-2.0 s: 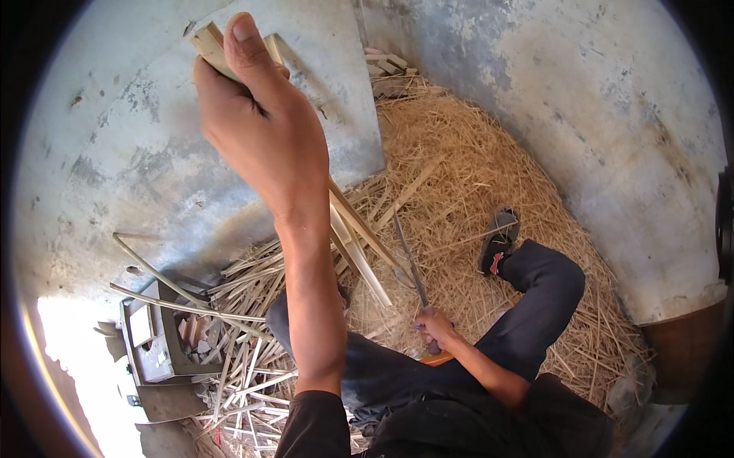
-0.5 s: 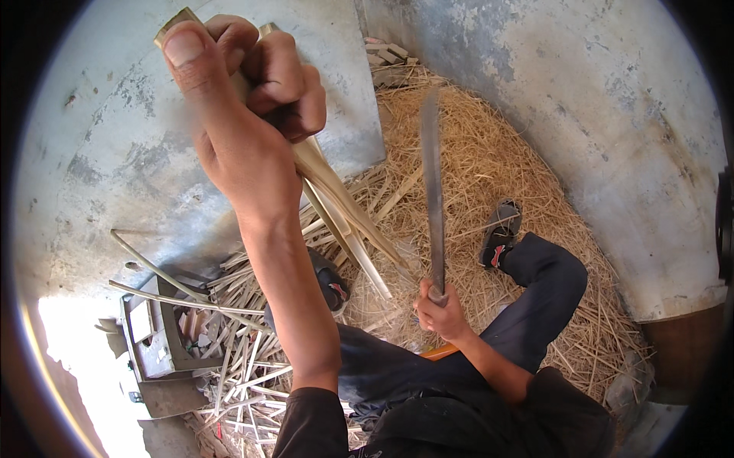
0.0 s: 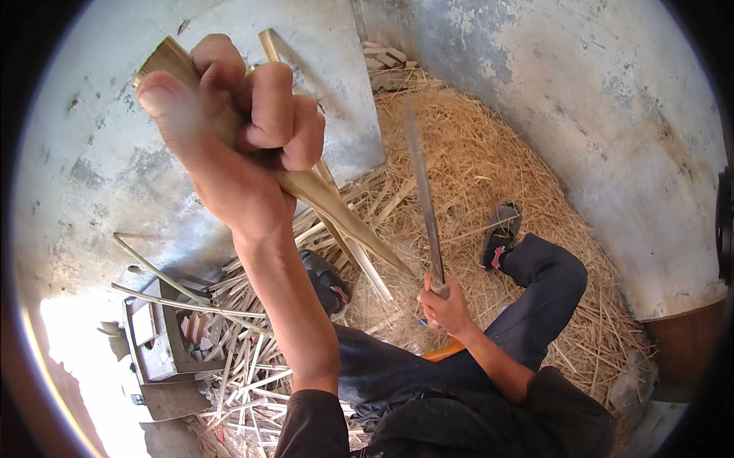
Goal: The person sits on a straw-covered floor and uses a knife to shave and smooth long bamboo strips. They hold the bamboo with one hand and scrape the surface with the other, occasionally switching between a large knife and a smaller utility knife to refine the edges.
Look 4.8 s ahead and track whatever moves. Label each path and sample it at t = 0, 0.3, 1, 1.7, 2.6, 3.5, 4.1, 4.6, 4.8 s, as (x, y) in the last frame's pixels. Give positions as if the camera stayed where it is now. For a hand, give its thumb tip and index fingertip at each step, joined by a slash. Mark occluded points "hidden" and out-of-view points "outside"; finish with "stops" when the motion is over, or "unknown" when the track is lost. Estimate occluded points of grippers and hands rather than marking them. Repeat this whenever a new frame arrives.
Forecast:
long split bamboo strip: (327, 203) (322, 207) (318, 209) (327, 200) (321, 212) (345, 195) (351, 177) (355, 155) (345, 160)
large machete knife: (429, 218) (407, 268) (431, 287) (419, 270) (418, 264) (457, 219) (444, 230) (422, 225) (413, 220)
left hand: (121, 99)/(226, 115) (114, 109)/(199, 116) (120, 99)/(214, 113) (128, 89)/(207, 128) (118, 105)/(199, 150) (147, 61)/(250, 117) (179, 12)/(262, 73) outside/(284, 50) (193, 4)/(267, 54)
right hand: (419, 294)/(428, 297) (412, 318)/(418, 320) (424, 320)/(433, 320) (416, 318)/(428, 320) (411, 323)/(421, 324) (433, 306)/(450, 309) (429, 304)/(439, 305) (410, 294)/(418, 297) (395, 288)/(403, 292)

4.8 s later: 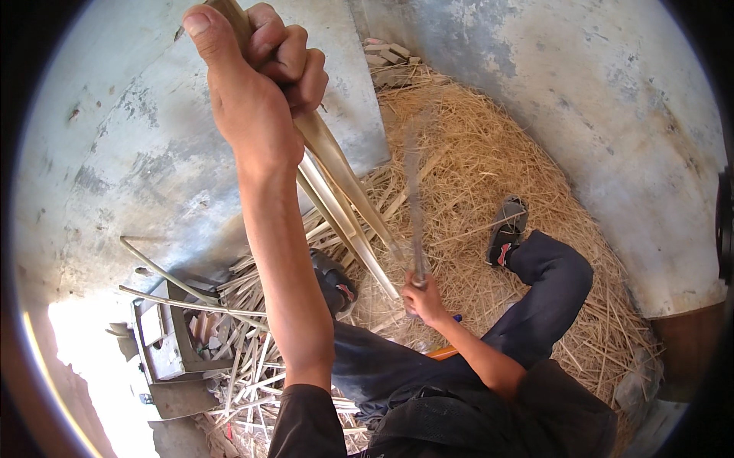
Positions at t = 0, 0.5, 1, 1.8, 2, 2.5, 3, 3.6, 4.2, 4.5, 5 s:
long split bamboo strip: (336, 164) (321, 177) (298, 193) (329, 181) (329, 186) (324, 191) (301, 211) (287, 236) (278, 242) (279, 248) (275, 254)
large machete knife: (416, 218) (392, 209) (412, 256) (414, 250) (424, 219) (418, 218) (417, 245) (391, 242) (400, 209) (405, 271) (406, 270)
left hand: (176, 20)/(255, 62) (156, 48)/(239, 83) (135, 83)/(206, 104) (251, 9)/(256, 38) (235, 13)/(239, 42) (230, 15)/(232, 47) (161, 82)/(203, 82) (100, 192)/(156, 180) (94, 211)/(136, 206) (97, 225)/(139, 223) (98, 229)/(141, 230)
right hand: (399, 287)/(407, 290) (394, 285)/(400, 291) (412, 296)/(416, 301) (429, 284)/(419, 307) (434, 276)/(420, 299) (434, 271)/(421, 297) (416, 290)/(423, 302) (407, 301)/(411, 304) (408, 304)/(415, 308) (411, 320)/(417, 323) (411, 315)/(416, 317)

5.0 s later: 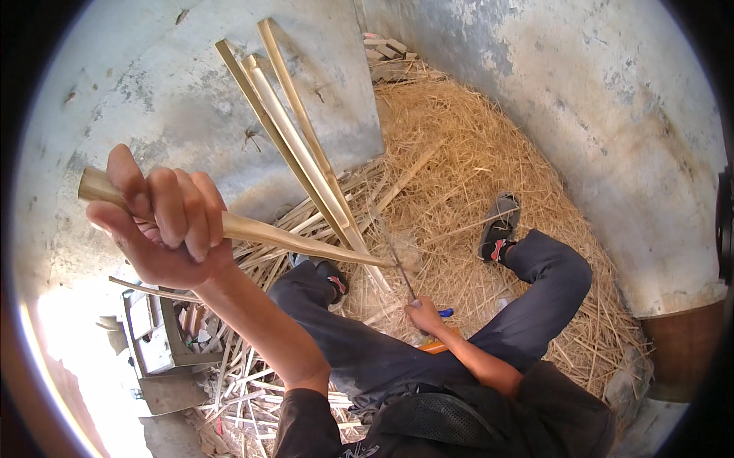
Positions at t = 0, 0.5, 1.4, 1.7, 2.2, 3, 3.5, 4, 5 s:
long split bamboo strip: (275, 237) (282, 234) (255, 246) (261, 302) (300, 342) (387, 176) (412, 171) (384, 194) (326, 248)
large machete knife: (398, 263) (391, 255) (407, 273) (407, 273) (422, 220) (447, 88) (340, 215) (360, 197) (422, 190)
left hand: (89, 208)/(134, 209) (90, 205)/(133, 207) (107, 222)/(125, 176) (117, 303)/(110, 286) (155, 447)/(145, 436) (338, 304)/(326, 296) (368, 296)/(373, 314) (350, 322)/(356, 342) (303, 357)/(310, 375)
right hand: (402, 308)/(408, 311) (401, 300)/(407, 304) (410, 303)/(413, 308) (406, 299)/(410, 307) (410, 251)/(404, 266) (407, 140)/(414, 153) (431, 225)/(434, 217) (446, 192)/(445, 188) (449, 223)/(454, 219)

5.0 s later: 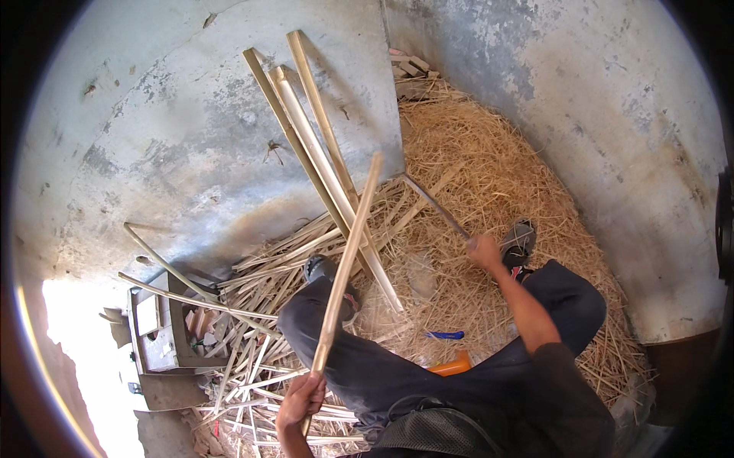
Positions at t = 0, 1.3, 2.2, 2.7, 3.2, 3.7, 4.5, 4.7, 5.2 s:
long split bamboo strip: (345, 266) (385, 196) (393, 264) (392, 285) (345, 254) (375, 223) (422, 198) (420, 193) (436, 183)
large machete knife: (442, 212) (338, 239) (411, 159) (467, 132) (435, 256) (449, 299) stops
blue utility knife: (447, 334) (447, 334) (447, 334) (447, 334) (447, 334) (435, 334) (434, 337) (434, 326) (433, 262)
left hand: (314, 372)/(320, 389) (369, 315)/(366, 321) (375, 367)/(364, 378) (359, 396)/(349, 396) (333, 362)/(335, 386) (349, 334)/(357, 361) (393, 333)/(388, 344) (395, 328)/(390, 334) (397, 330)/(391, 333)
right hand: (467, 247)/(471, 243) (420, 248)/(423, 241) (469, 191)/(465, 185) (485, 179)/(491, 188) (442, 292)/(448, 291) (442, 334)/(442, 326) (440, 341)/(440, 338) (444, 344)/(439, 340) (434, 256)/(437, 253)

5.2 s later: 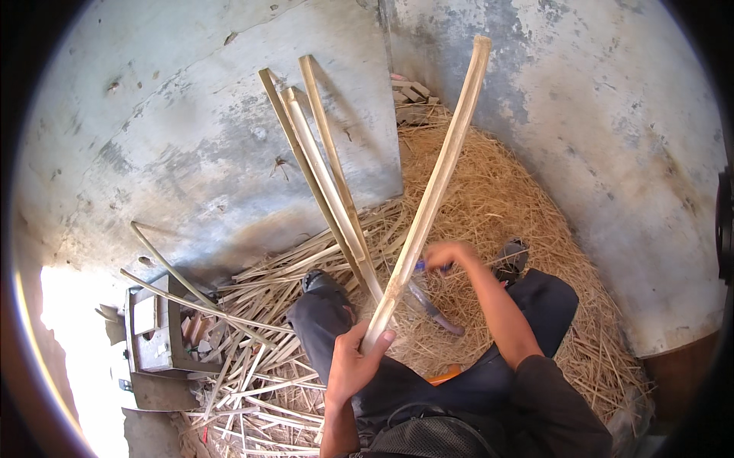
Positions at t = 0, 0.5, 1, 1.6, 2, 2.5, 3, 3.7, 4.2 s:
long split bamboo strip: (432, 197) (447, 192) (462, 221) (449, 184) (451, 179) (445, 179) (442, 179) (438, 184) (435, 187)
blue utility knife: (427, 266) (527, 170) (559, 156) (482, 232) (471, 239) (462, 247) (460, 242) (454, 247) (484, 213)
left hand: (392, 331)/(386, 335) (402, 338)/(397, 340) (412, 339)/(412, 339) (401, 304)/(406, 306) (408, 302)/(407, 306) (406, 301)/(404, 307) (405, 302)/(405, 310) (400, 306)/(403, 319) (399, 314)/(401, 331)
right hand: (431, 271)/(433, 268) (495, 174)/(474, 164) (478, 200)/(474, 204) (436, 288)/(442, 266) (429, 295)/(438, 268) (426, 297)/(434, 273) (427, 293)/(438, 270) (426, 295)/(437, 272) (445, 270)/(455, 248)

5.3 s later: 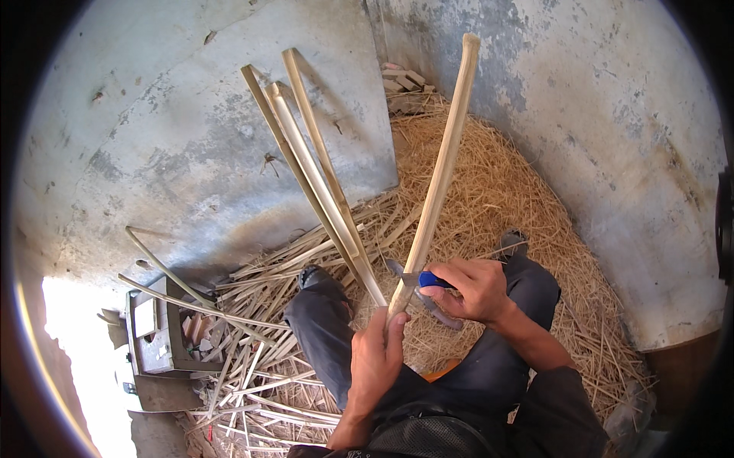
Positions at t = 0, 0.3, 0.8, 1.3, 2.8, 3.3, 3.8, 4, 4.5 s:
long split bamboo strip: (439, 185) (437, 189) (438, 198) (435, 192) (442, 197) (438, 209) (451, 250) (428, 252) (439, 190)
blue utility knife: (430, 279) (429, 279) (432, 286) (425, 288) (430, 289) (428, 292) (517, 199) (520, 216) (438, 299)
left hand: (401, 315)/(399, 320) (400, 318)/(399, 324) (400, 325)/(400, 328) (401, 318)/(399, 326) (403, 328)/(401, 332) (397, 337)/(393, 343) (396, 361)/(394, 366) (385, 363)/(387, 369) (377, 333)/(404, 340)
right hand: (422, 294)/(431, 272) (427, 282)/(437, 263) (426, 296)/(436, 275) (418, 299)/(431, 281) (423, 299)/(433, 281) (420, 302)/(434, 285) (491, 212)/(496, 210) (509, 216)/(512, 211) (427, 311)/(435, 289)

